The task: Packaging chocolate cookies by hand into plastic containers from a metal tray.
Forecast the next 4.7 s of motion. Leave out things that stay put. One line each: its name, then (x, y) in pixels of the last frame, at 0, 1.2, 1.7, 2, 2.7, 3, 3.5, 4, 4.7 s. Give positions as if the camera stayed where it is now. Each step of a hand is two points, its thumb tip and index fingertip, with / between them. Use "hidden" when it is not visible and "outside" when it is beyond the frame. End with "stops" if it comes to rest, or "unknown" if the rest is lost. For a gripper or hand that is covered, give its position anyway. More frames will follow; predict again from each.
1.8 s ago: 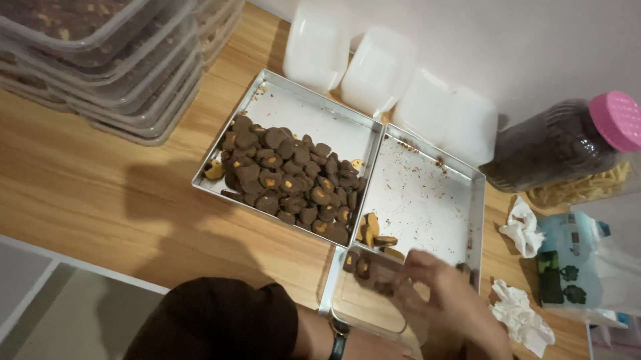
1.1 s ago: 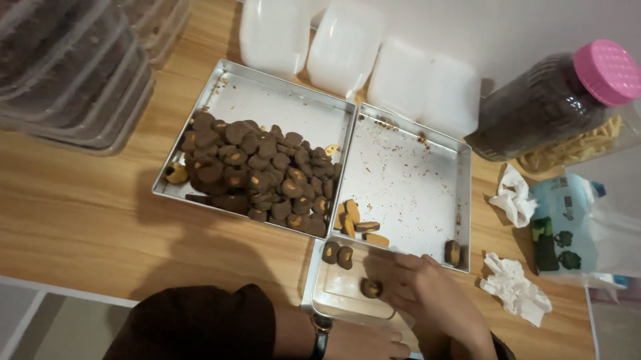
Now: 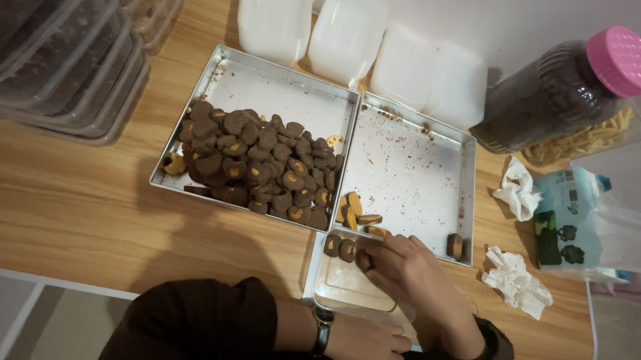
chocolate cookie with nut topping: hidden hidden hidden hidden (287, 186) (289, 185) (360, 224) (379, 263) (375, 258)
left hand: outside outside outside/(391, 359) outside/(402, 359) outside/(389, 355) outside/(388, 353) outside/(393, 357) outside/(386, 359) outside/(386, 359)
right hand: (370, 274)/(365, 255) (367, 265)/(366, 256) (365, 268)/(360, 255) (361, 268)/(358, 255) (321, 220)/(325, 209) (297, 199)/(298, 182) (365, 232)/(369, 223) (394, 282)/(386, 266) (382, 270)/(384, 284)

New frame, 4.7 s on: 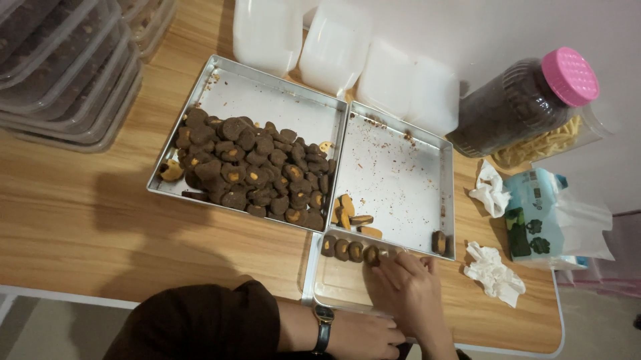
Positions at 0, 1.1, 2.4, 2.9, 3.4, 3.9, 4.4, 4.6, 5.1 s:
chocolate cookie with nut topping: hidden hidden (300, 204) (307, 197) (350, 285) (347, 285) (386, 270) (385, 270) (383, 255)
right hand: (379, 266)/(382, 278) (373, 268)/(377, 251) (318, 197)/(320, 192) (314, 201)/(316, 189) (371, 298)/(374, 293) (353, 294)/(347, 274) (392, 283)/(397, 273) (388, 281)/(394, 267) (386, 271)/(388, 259)

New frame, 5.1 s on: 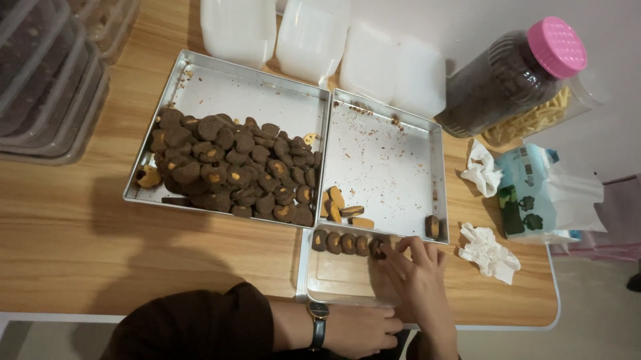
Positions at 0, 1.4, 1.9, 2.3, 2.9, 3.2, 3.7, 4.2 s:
chocolate cookie with nut topping: hidden hidden hidden (277, 151) (314, 180) (332, 273) (320, 276) (317, 273)
left hand: (383, 349)/(385, 344) (391, 350)/(383, 343) (397, 351)/(390, 339) (391, 353)/(383, 341) (393, 351)/(381, 340) (389, 344)/(385, 340) (393, 349)/(381, 342) (391, 342)/(391, 343)
right hand: (382, 263)/(383, 251) (400, 255)/(397, 242) (318, 204)/(309, 190) (283, 162)/(285, 145) (319, 184)/(318, 177) (343, 274)/(336, 263) (327, 278)/(321, 261) (322, 289)/(316, 253)

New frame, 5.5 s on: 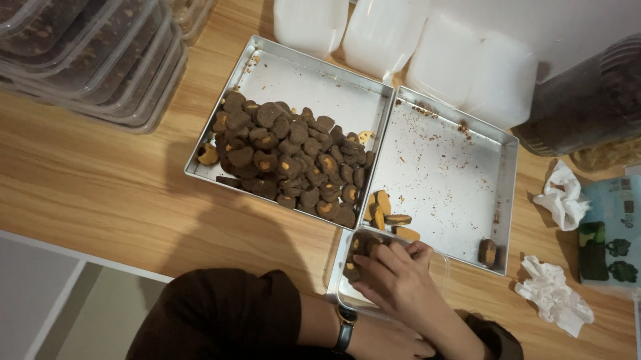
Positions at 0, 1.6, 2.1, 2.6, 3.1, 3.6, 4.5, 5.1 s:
chocolate cookie with nut topping: (288, 167) (288, 167) (292, 169) (331, 197) (385, 281) (378, 280) (373, 278) (372, 273)
right hand: (353, 282)/(357, 257) (307, 183)/(306, 167) (303, 178)/(304, 165) (336, 213)/(343, 199) (402, 298)/(399, 292) (386, 295)/(378, 281) (378, 294)/(375, 274) (374, 289)/(374, 265)

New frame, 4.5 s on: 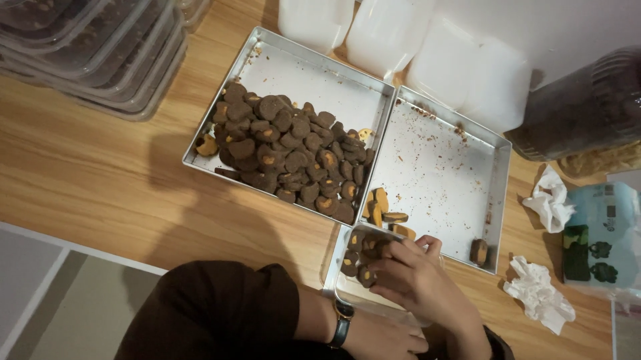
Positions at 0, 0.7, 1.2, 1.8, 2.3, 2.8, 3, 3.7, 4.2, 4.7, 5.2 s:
chocolate cookie with nut topping: hidden hidden hidden hidden hidden hidden hidden hidden hidden (315, 199) (392, 277)
left hand: outside/(400, 359) outside outside outside outside/(401, 359) outside outside outside/(403, 359) (400, 359)/(401, 357) (399, 356)/(400, 356) outside/(398, 359)
right hand: (371, 291)/(369, 271) (367, 286)/(368, 262) (365, 282)/(363, 262) (371, 279)/(372, 262) (359, 285)/(357, 269) (356, 282)/(370, 265) (369, 279)/(378, 261) (368, 277)/(371, 256) (324, 214)/(314, 194) (329, 192)/(330, 196) (400, 300)/(405, 291)

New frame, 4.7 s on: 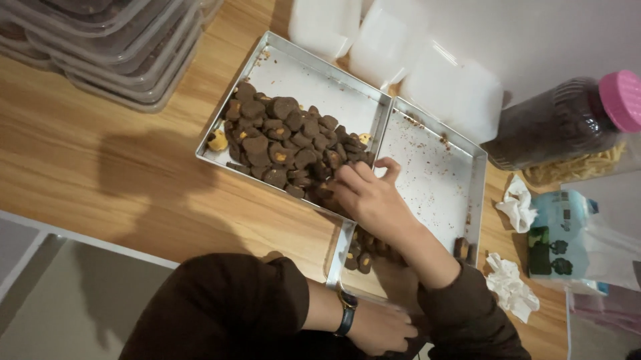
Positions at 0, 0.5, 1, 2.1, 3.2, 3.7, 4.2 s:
chocolate cookie with nut topping: (324, 192) (390, 267) (385, 271) (378, 266) stops
left hand: (390, 346)/(390, 345) (394, 353)/(390, 347) (393, 351)/(390, 345) (390, 351)/(396, 347) outside unknown
right hand: (338, 186)/(339, 190) (396, 289)/(402, 279) (395, 284)/(395, 285) (387, 276)/(387, 266) (377, 303)/(371, 282) (365, 300)/(356, 273) (378, 300)/(373, 278)

